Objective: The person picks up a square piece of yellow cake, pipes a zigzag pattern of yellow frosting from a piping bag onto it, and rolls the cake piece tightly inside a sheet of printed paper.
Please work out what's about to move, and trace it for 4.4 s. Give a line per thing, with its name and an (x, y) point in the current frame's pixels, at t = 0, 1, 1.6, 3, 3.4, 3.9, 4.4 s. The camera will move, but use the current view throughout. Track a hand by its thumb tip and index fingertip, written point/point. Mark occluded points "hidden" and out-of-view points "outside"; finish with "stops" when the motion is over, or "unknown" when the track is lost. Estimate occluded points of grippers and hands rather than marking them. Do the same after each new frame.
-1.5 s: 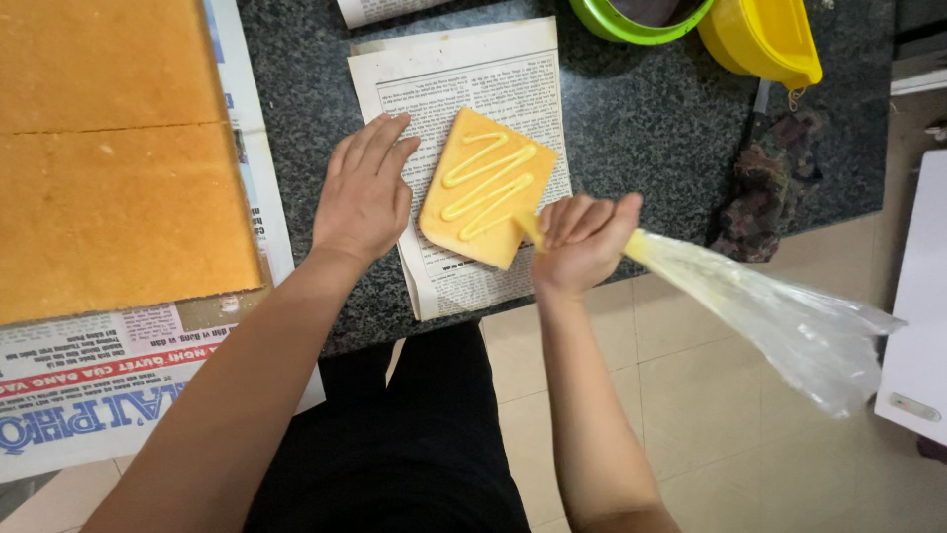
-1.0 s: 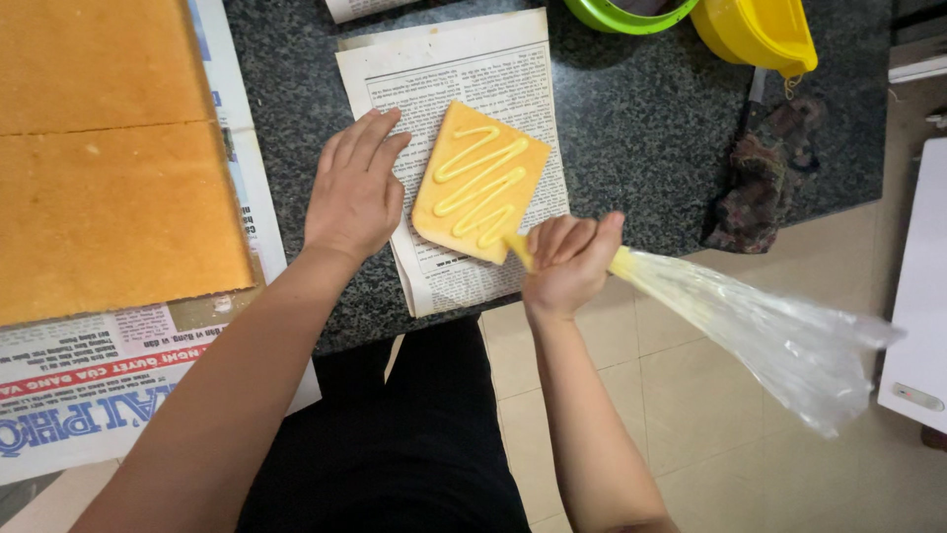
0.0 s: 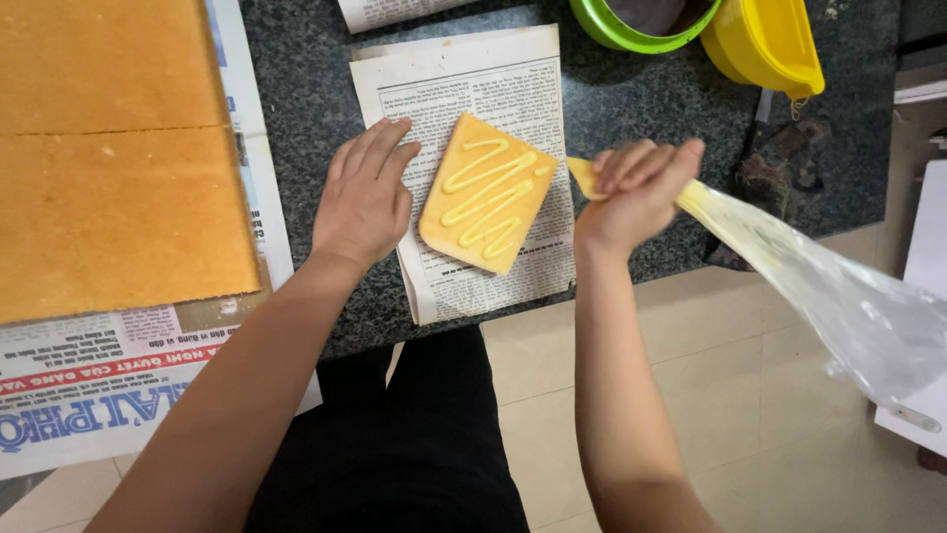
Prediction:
piping bag with yellow frosting: (737, 228) (624, 263) (733, 227) (825, 152) stops
left hand: (399, 185)/(415, 144) (401, 185)/(415, 145) (410, 180)/(426, 141) (464, 325)/(462, 290) (473, 322)/(468, 287) (481, 299)/(480, 285) (472, 279)/(476, 265)
right hand: (700, 148)/(637, 190) (529, 192)/(497, 249) (705, 157)/(697, 185) (542, 300)/(538, 277) (537, 286)/(543, 279) (534, 289)/(532, 273) (533, 265)/(536, 259)

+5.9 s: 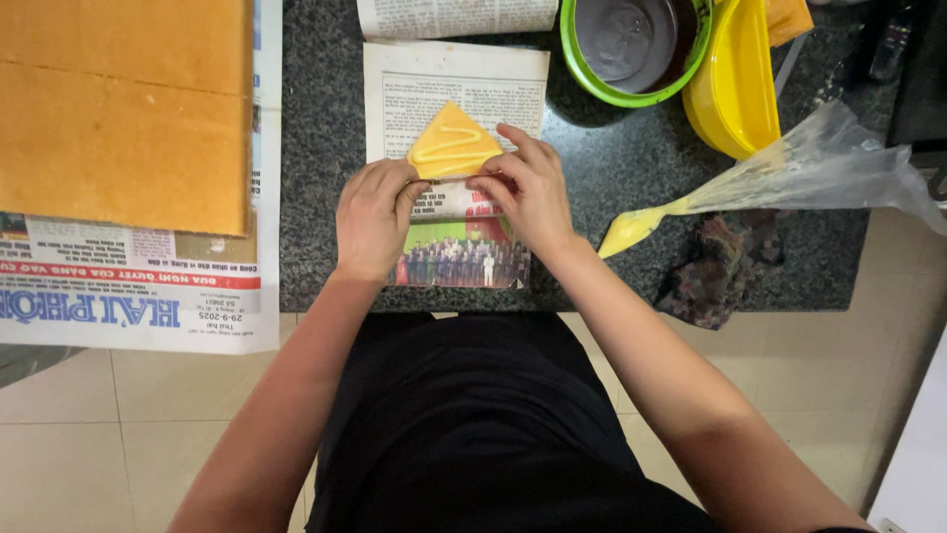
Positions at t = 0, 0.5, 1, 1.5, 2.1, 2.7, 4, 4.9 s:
small square of yellow cake: (453, 147) (455, 127) (455, 102) hidden hidden hidden hidden hidden
newspaper sheet with black text columns: (454, 187) (454, 165) (455, 142) (447, 124) (441, 96) (451, 96) (467, 106) (461, 135)
newspaper sheet with green group photo: (457, 255) (457, 255) (457, 255) (457, 255) (457, 255) (457, 255) (453, 218) (463, 235)
left hand: (424, 185)/(411, 175) (428, 161)/(414, 150) (428, 116)/(415, 110) (430, 75)/(414, 70) (482, 175)/(471, 113) (460, 156)/(464, 101) (454, 145)/(467, 74) (443, 193)/(458, 116)
right hand: (476, 185)/(488, 173) (476, 158)/(492, 144) (476, 120)/(490, 106) (468, 84)/(485, 74) (470, 66)/(484, 59) (478, 60)/(490, 55) (505, 215)/(526, 180) (489, 197)/(492, 134)

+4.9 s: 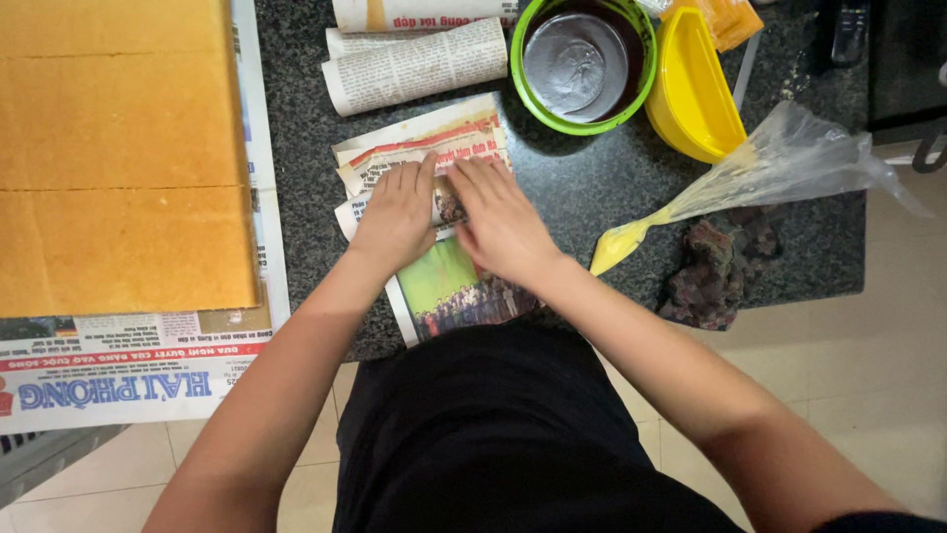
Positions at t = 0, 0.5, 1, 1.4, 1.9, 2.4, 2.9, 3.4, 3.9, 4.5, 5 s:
small square of yellow cake: hidden hidden hidden hidden hidden (367, 185) (367, 185) (384, 205) (392, 200) (387, 200) (383, 193)
newspaper sheet with black text columns: (431, 175) (418, 178) (424, 178) (425, 177) (406, 184) (393, 189) (414, 238) (414, 247) stops
left hand: (424, 230)/(427, 158) (416, 200)/(408, 145) (425, 229)/(418, 160) (419, 232)/(422, 183) (417, 246)/(426, 200) (427, 253)/(442, 218) (378, 338)/(390, 322) (398, 250)/(401, 214) (399, 247)/(402, 215) (412, 240)/(410, 218) (402, 195)/(403, 176)
right hand: (464, 228)/(456, 171) (440, 222)/(423, 155) (446, 222)/(431, 162) (440, 155)/(435, 121) (436, 168)/(424, 149) (419, 178)/(418, 166) (445, 285)/(446, 277) (446, 279)/(443, 268) (437, 244)/(411, 205) (438, 239)/(423, 210) (413, 195)/(411, 173)

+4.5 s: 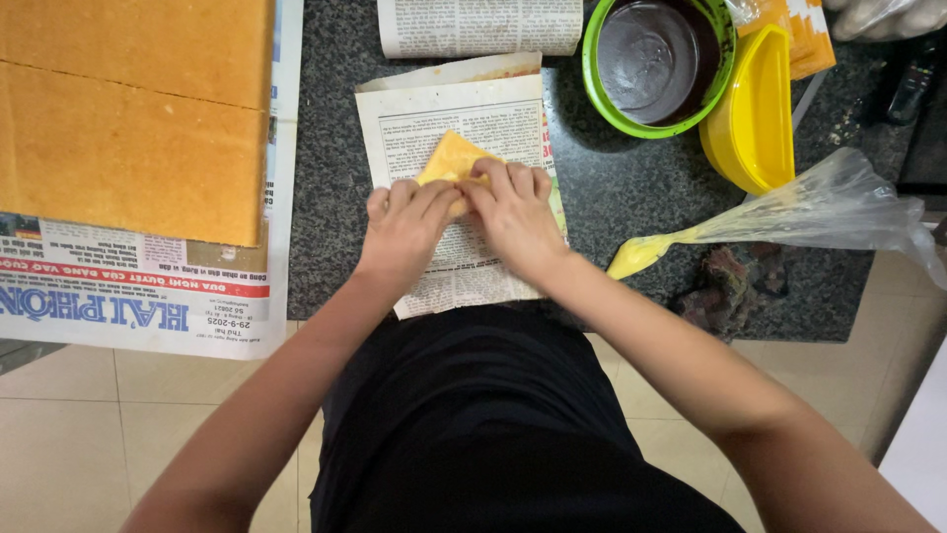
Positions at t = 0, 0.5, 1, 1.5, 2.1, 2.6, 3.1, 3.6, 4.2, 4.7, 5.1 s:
small square of yellow cake: (457, 169) (458, 161) (447, 142) (438, 139) (434, 138) hidden hidden hidden hidden hidden hidden
newspaper sheet with black text columns: (462, 230) (462, 230) (462, 230) (466, 201) (458, 179) (488, 119) (469, 80) (458, 74) (459, 124) (459, 140) (457, 152)
newspaper sheet with green group photo: (555, 200) (555, 200) (555, 200) (555, 200) (555, 200) (555, 200) (555, 200) (555, 200) (555, 200) (555, 200) (491, 249)
left hand: (449, 213)/(453, 190) (452, 165)/(457, 144) (456, 151)/(446, 106) (461, 313)/(459, 271) (456, 220)/(464, 208) (440, 74)/(452, 51) (431, 70)/(420, 13) (440, 149)/(441, 74) (437, 161)/(440, 114) (427, 179)/(428, 127) (458, 276)/(447, 214)
right hand: (475, 217)/(466, 185) (460, 167)/(462, 143) (461, 179)/(461, 133) (459, 166)/(456, 125) (455, 152)/(452, 119) (493, 78)/(479, 80) (499, 151)/(494, 120) (478, 152)/(458, 81) (478, 166)/(458, 116) (474, 201)/(450, 132) (468, 201)/(448, 140)

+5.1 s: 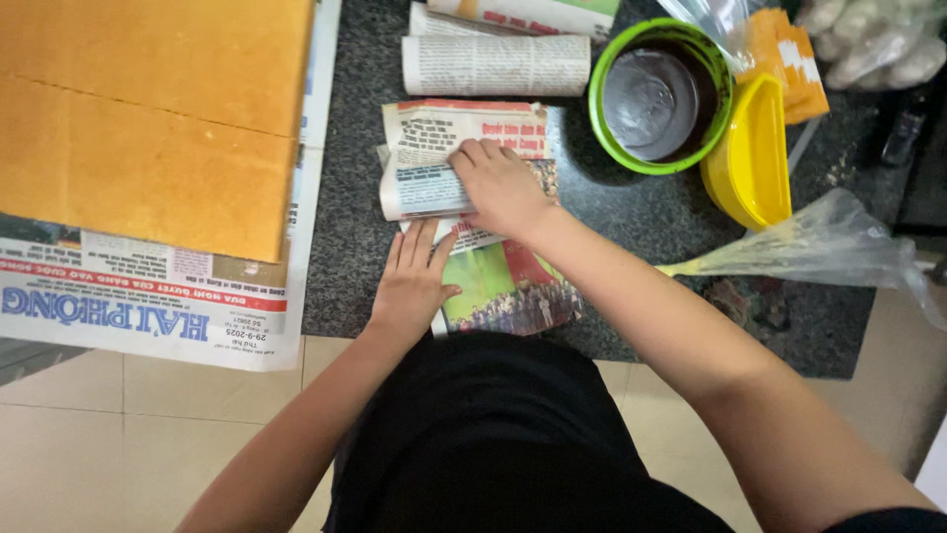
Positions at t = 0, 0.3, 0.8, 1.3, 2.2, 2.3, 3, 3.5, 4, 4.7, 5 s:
newspaper sheet with black text columns: (459, 170) (458, 180) (455, 191) (459, 198) (470, 195) (468, 197) (466, 205) (468, 215) (467, 215) (470, 200) (475, 192)
newspaper sheet with green group photo: (488, 264) (460, 270) (470, 271) stops
left hand: (456, 290)/(448, 230) (428, 268)/(417, 213) (439, 222)/(439, 170) (447, 245)/(436, 178) (406, 174)/(388, 166) (401, 166)/(401, 170) (450, 246)/(455, 181) (448, 248)/(456, 193) (448, 244)/(456, 199) (466, 219)/(443, 174) (469, 207)/(447, 148)
right hand: (468, 218)/(451, 159) (476, 236)/(455, 173) (475, 236)/(455, 169) (485, 232)/(468, 175) (485, 221)/(471, 173) (485, 219)/(470, 173) (482, 238)/(469, 172) (479, 247)/(473, 196) (474, 246)/(474, 202) (475, 227)/(492, 169) (478, 216)/(493, 159)

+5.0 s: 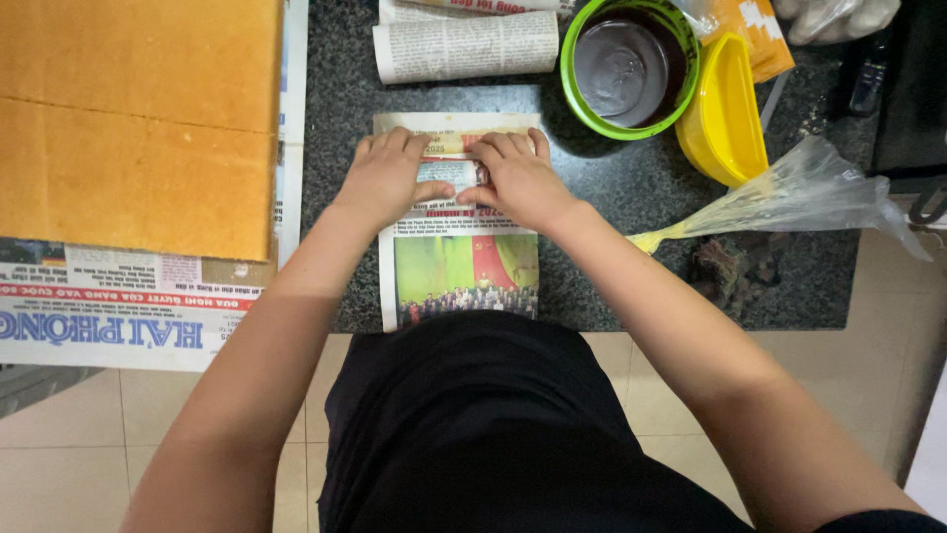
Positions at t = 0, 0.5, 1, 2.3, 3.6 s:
newspaper sheet with black text columns: (456, 178) (460, 182) (460, 168) (482, 73) (443, 80)
newspaper sheet with green group photo: (459, 240) (459, 240) (459, 240) (459, 240) (413, 262)
left hand: (452, 195)/(426, 139) (454, 217)/(436, 151) (453, 235)/(452, 223) (459, 139)/(478, 75) (426, 226)/(410, 184)
right hand: (460, 203)/(472, 145) (467, 218)/(474, 156) (471, 198)/(469, 153) (509, 140)/(516, 93) (472, 232)/(477, 191)

